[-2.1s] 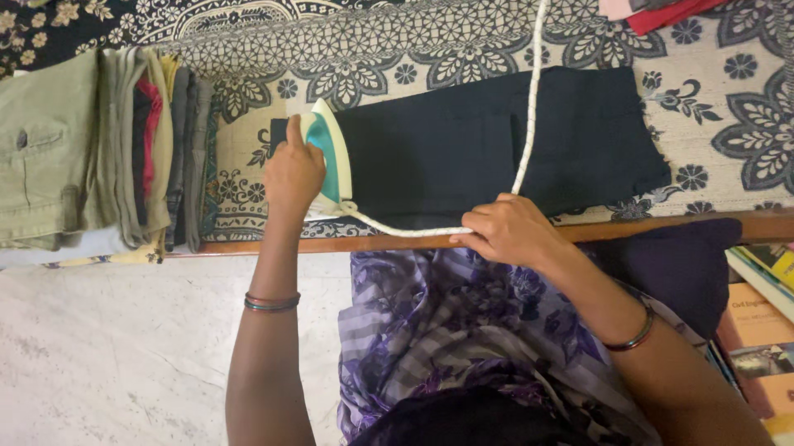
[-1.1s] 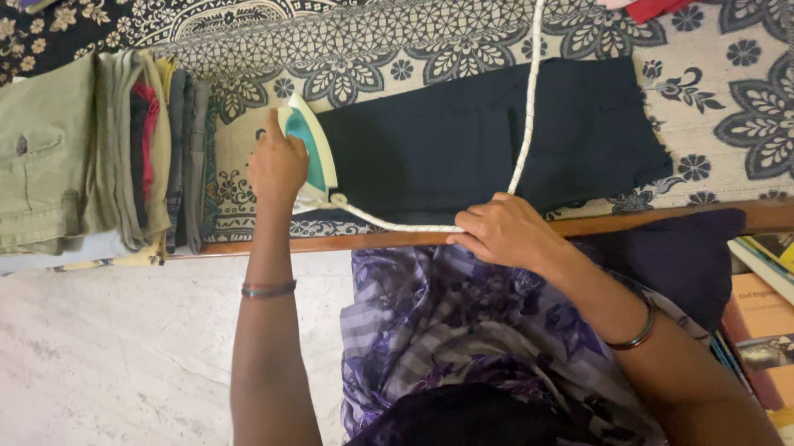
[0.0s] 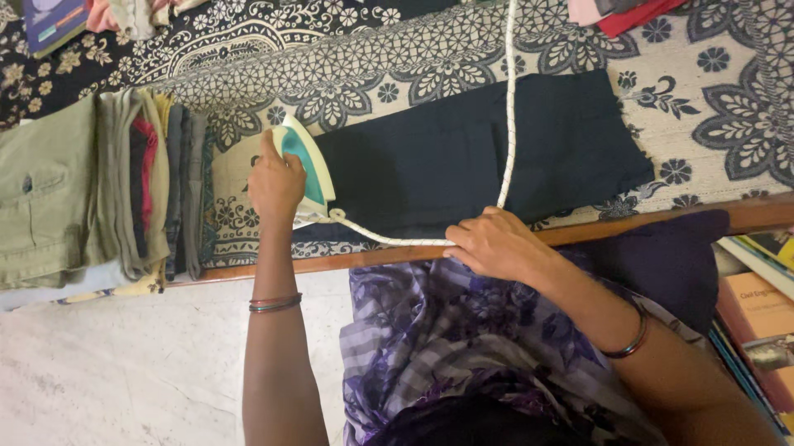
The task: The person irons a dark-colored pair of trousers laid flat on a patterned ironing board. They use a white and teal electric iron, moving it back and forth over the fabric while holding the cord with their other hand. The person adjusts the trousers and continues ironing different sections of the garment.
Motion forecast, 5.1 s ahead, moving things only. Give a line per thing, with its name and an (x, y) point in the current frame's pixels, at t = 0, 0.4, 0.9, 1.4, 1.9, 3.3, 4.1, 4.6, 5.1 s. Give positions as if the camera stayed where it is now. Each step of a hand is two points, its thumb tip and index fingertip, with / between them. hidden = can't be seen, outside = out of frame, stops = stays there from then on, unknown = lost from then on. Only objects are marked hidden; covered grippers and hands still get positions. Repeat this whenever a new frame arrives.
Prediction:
white and teal electric iron: (301, 171) (301, 171) (307, 177) (323, 178) (342, 181) (382, 171) (390, 155) (396, 167) (398, 163)
left hand: (288, 154)/(265, 131) (288, 155)/(264, 131) (298, 160)/(273, 136) (313, 164)/(291, 137) (334, 166)/(313, 138) (379, 157)/(362, 126) (385, 140)/(369, 109) (391, 152)/(375, 118) (392, 146)/(376, 113)

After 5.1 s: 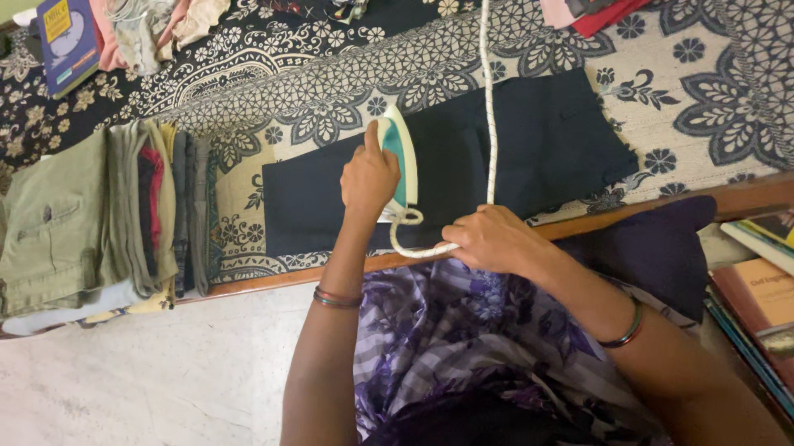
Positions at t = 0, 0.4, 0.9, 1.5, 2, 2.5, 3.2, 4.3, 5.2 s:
white and teal electric iron: (393, 166) (391, 152) (389, 143) (389, 142) (390, 153) (392, 175) (391, 165) stops
left hand: (386, 150)/(370, 119) (383, 135)/(367, 107) (380, 122)/(362, 95) (381, 122)/(364, 94) (386, 129)/(372, 100) (388, 160)/(375, 129) (384, 147)/(371, 117) (385, 148)/(371, 116) (386, 153)/(371, 123)
right hand: (451, 250)/(461, 243) (452, 252)/(462, 243) (451, 249)/(462, 242) (450, 248)/(465, 243) (454, 247)/(461, 240) (446, 260)/(469, 245) (439, 262)/(466, 248) stops

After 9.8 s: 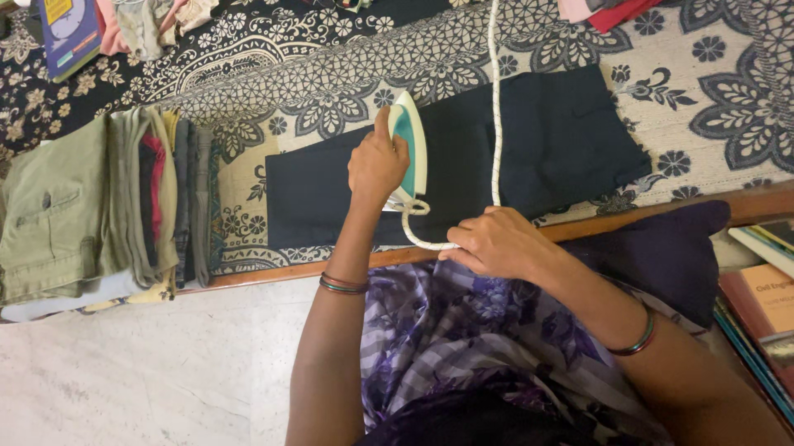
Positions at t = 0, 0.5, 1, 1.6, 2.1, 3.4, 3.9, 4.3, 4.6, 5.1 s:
white and teal electric iron: (403, 152) (404, 153) (405, 153) (404, 150) (406, 143) (399, 173) (394, 176) (402, 162) (408, 151) (422, 150)
white iron power cord: (495, 178) (496, 179) (496, 179) (491, 179) (491, 173) (503, 166) (505, 161) (510, 139) (515, 142) (523, 138)
left hand: (397, 138)/(383, 106) (398, 139)/(384, 107) (400, 138)/(386, 107) (401, 138)/(386, 105) (402, 137)/(387, 99) (392, 156)/(380, 123) (386, 160)/(374, 128) (399, 148)/(383, 115) (405, 136)/(388, 104) (420, 137)/(401, 104)
right hand: (445, 257)/(468, 247) (446, 258)/(470, 249) (446, 258)/(468, 248) (445, 260)/(467, 250) (448, 262)/(470, 251) (457, 236)/(484, 224) (457, 228)/(488, 215) (460, 200)/(489, 192) (463, 199)/(490, 190) (466, 192)/(494, 185)

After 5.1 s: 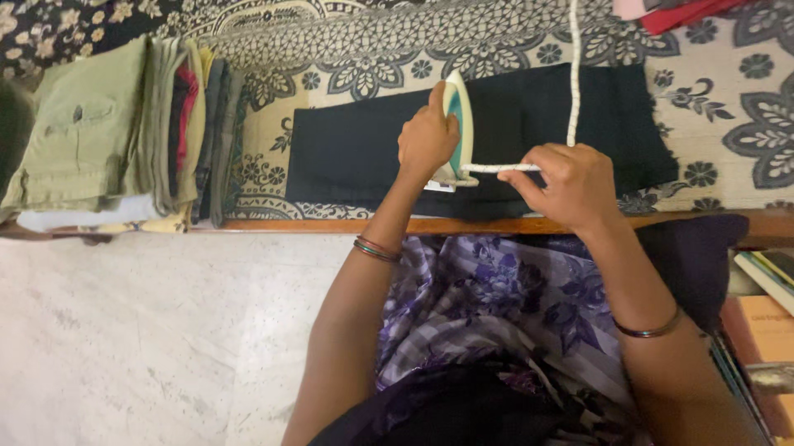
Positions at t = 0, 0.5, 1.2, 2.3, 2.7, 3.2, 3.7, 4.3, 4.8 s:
white and teal electric iron: (452, 131) (476, 136) (474, 143) (508, 125) (531, 133) (549, 128) (565, 128) (611, 121) (627, 104)
white iron power cord: (573, 124) (578, 116) (550, 100) (581, 76) stops
left hand: (452, 117)/(438, 81) (481, 120)/(467, 82) (481, 110)/(454, 94) (339, 156)/(315, 139) (347, 165)/(315, 142) (345, 168)/(315, 146) stops
right hand: (499, 175)/(528, 172) (520, 152)/(543, 164) (478, 190)/(499, 133) (508, 158)/(503, 110) (536, 164)/(531, 114) (558, 162)/(552, 108) (577, 163)/(573, 109) (614, 153)/(621, 98) (629, 135)/(643, 77)

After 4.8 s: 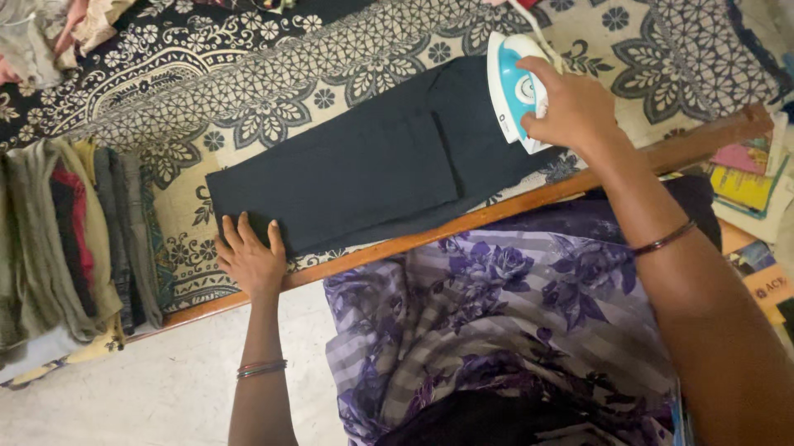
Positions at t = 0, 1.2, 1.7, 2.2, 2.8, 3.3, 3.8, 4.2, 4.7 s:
white and teal electric iron: (522, 90) (586, 75) (580, 77) (582, 79) (418, 164) (426, 159) (417, 158) (411, 160) (379, 176)
dark navy trousers: (399, 156) (349, 160) (411, 135) (402, 148) stops
white iron power cord: (537, 30) (537, 30) (537, 30) (537, 30) (537, 30) (518, 112) (468, 105) stops
left hand: (274, 224)/(240, 213) (124, 206)/(103, 207) (408, 96)/(380, 75) (414, 203)/(381, 159) (401, 193)/(375, 166) (347, 197)/(320, 179) (307, 195)/(304, 188) (337, 209)/(311, 198) (347, 202)/(320, 176)
right hand: (532, 120)/(526, 66) (612, 90)/(615, 45) (605, 92)/(611, 45) (608, 94)/(612, 43) (443, 184)/(422, 140) (526, 135)/(544, 135) (415, 167)/(402, 121) (423, 189)/(391, 149) (390, 187)/(369, 162)

